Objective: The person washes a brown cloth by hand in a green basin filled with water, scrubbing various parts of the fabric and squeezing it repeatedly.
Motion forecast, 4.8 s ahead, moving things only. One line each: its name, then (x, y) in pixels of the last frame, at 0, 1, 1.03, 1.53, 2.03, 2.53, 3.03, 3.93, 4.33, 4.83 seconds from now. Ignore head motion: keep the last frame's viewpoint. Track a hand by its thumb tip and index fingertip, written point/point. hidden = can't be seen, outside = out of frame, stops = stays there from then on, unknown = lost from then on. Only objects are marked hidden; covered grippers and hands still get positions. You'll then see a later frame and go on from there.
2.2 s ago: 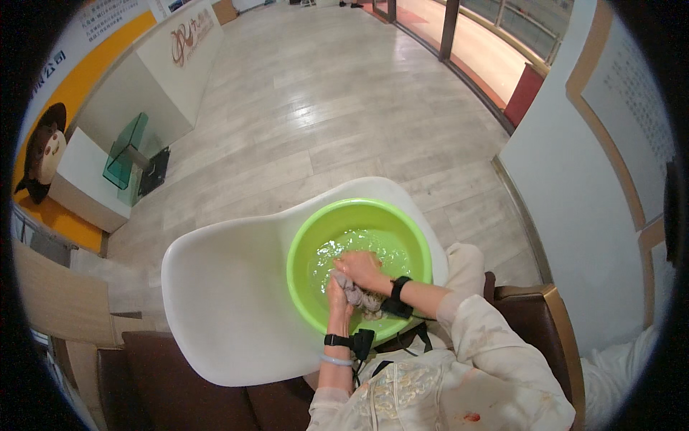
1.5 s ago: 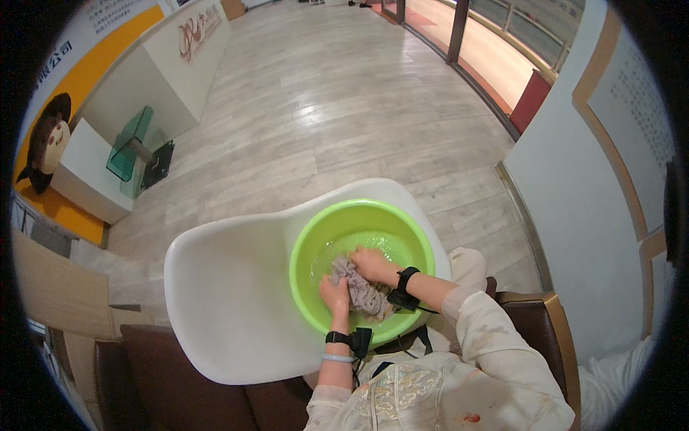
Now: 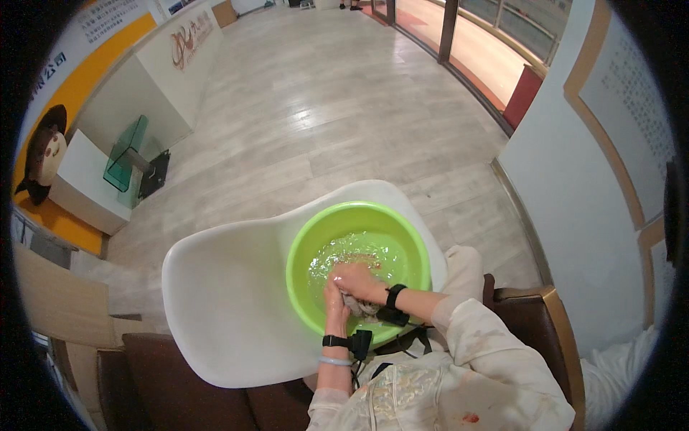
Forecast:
brown cloth: (358, 303) (360, 304) (368, 291) (366, 296) (357, 289) (367, 304) (361, 295) (371, 307) (371, 302) (367, 275)
left hand: (330, 273)/(341, 270) (324, 277)/(332, 275) (324, 278)/(333, 275) (328, 280)/(339, 274) (330, 277)/(336, 274) (329, 279)/(337, 274) (337, 274)/(346, 274) (339, 272)/(352, 270) (344, 270)/(354, 267) (348, 267)/(337, 268)
right hand: (336, 280)/(336, 279) (325, 281)/(333, 279) (323, 286)/(331, 284) (326, 290)/(333, 288) (346, 250)/(353, 248) (324, 288)/(334, 286) (330, 267)/(338, 269) (328, 287)/(336, 284) (338, 279)/(343, 278) (358, 254)/(356, 241)

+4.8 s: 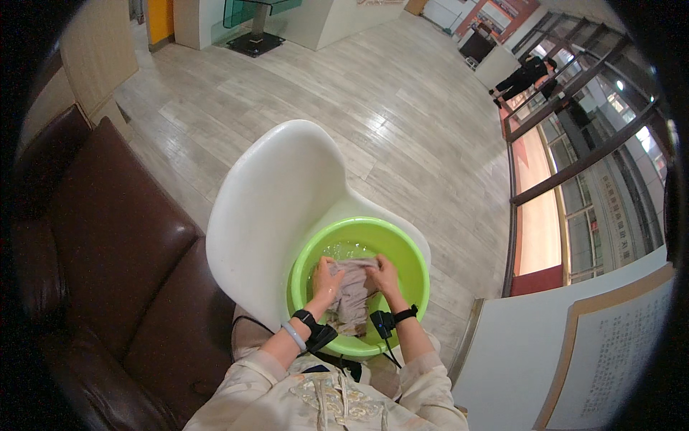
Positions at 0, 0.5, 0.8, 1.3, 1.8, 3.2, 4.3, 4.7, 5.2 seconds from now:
brown cloth: (352, 291) (347, 296) (348, 298) (345, 302) (336, 317) (343, 316) (376, 276) (354, 288) (344, 298)
left hand: (343, 271)/(333, 263) (336, 271)/(328, 262) (340, 268)/(333, 262) (339, 263)/(348, 269) (335, 265)/(347, 269) (335, 263)/(344, 272) (360, 292)/(354, 276) (342, 271)/(328, 263) (340, 274)/(331, 265)
right hand: (365, 271)/(372, 261) (363, 272)/(369, 264) (362, 271)/(369, 267) (349, 264)/(355, 268) (337, 272)/(344, 276) (336, 274)/(340, 275) (414, 244)/(417, 232) (384, 272)/(396, 267) (363, 278)/(370, 267)

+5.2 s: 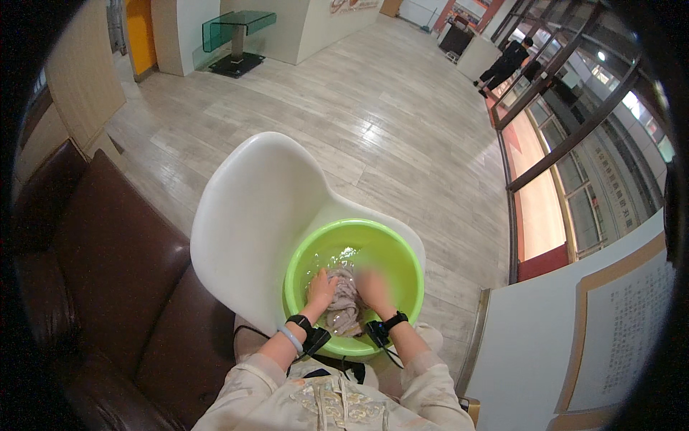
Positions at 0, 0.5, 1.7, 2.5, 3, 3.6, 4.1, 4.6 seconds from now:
left hand: (337, 278)/(327, 270) (338, 280)/(327, 275) (329, 262)/(340, 268) (330, 270)/(323, 262) (334, 272)/(324, 267) (334, 268)/(343, 271) (327, 264)/(339, 271) (330, 264)/(338, 274)
right hand: (360, 280)/(367, 268) (363, 277)/(366, 269) (329, 275)/(331, 275) (351, 262)/(356, 262) (348, 275)/(353, 269) (342, 264)/(347, 265) (328, 272)/(331, 276) (341, 268)/(341, 269)

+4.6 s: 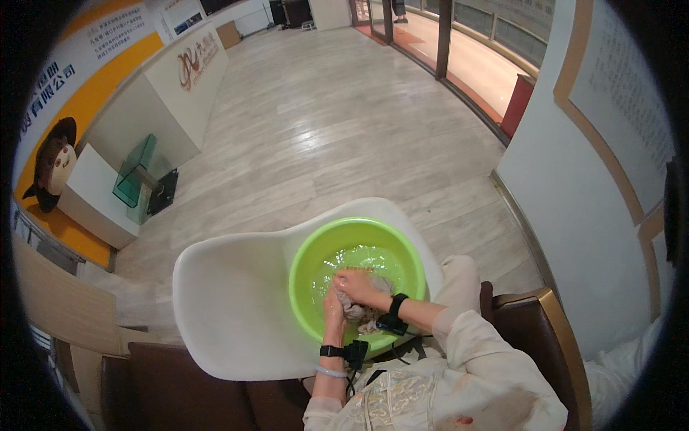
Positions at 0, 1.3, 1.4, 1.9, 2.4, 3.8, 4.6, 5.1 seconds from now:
left hand: (328, 285)/(342, 287) (322, 292)/(336, 286) (328, 287)/(342, 282) (332, 282)/(347, 278) (325, 280)/(332, 281) (326, 287)/(338, 284) (343, 288)/(351, 286) (349, 287)/(354, 288)
right hand: (334, 283)/(337, 283) (318, 303)/(324, 295) (329, 292)/(335, 289) (342, 277)/(348, 276) (343, 291)/(339, 285) (339, 287)/(344, 278) (344, 280)/(349, 279) (348, 280)/(346, 275)

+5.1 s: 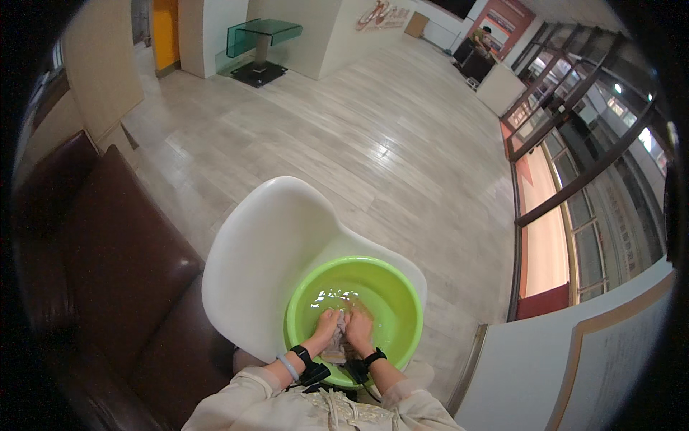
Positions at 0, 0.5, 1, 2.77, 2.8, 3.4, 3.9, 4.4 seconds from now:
brown cloth: (338, 338) (338, 339) (340, 337) (335, 351) (341, 353) (344, 340) (338, 354) (341, 347)
left hand: (337, 311)/(338, 315) (337, 311)/(340, 315) (342, 312)/(342, 315) (342, 308)/(351, 315) (341, 308)/(350, 315) (346, 307)/(349, 301) (344, 311)/(356, 311) (354, 315)/(362, 314)
right hand: (347, 311)/(350, 306) (346, 312)/(349, 309) (344, 313)/(347, 309) (335, 311)/(341, 317) (334, 312)/(340, 318) (348, 314)/(355, 306) (337, 322)/(339, 311) (341, 322)/(345, 308)

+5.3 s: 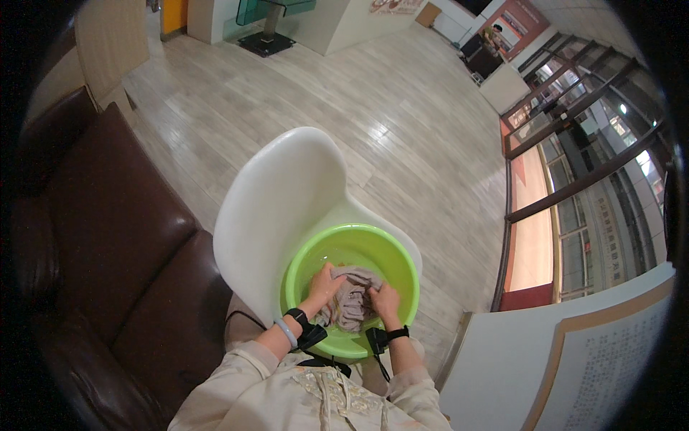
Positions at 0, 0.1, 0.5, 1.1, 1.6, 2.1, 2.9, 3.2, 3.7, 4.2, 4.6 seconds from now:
brown cloth: (349, 297) (344, 299) (344, 299) (346, 299) (330, 304) (329, 301) (341, 293) (335, 294) (330, 297) stops
left hand: (347, 280)/(333, 272) (344, 278)/(332, 270) (339, 278)/(329, 270) (344, 275)/(334, 273) (334, 266)/(340, 273) (333, 269)/(342, 274) (331, 283)/(324, 264) (325, 276)/(318, 267) (325, 270)/(322, 266) (325, 266)/(332, 273) (328, 269)/(334, 275)
right hand: (367, 289)/(377, 290) (359, 292)/(369, 292) (362, 284)/(369, 281) (366, 280)/(372, 275) (339, 268)/(344, 270) (343, 268)/(347, 272) (363, 280)/(368, 275) (354, 281)/(359, 279) (353, 273)/(356, 270) (337, 266)/(340, 271) (334, 268)/(337, 271)

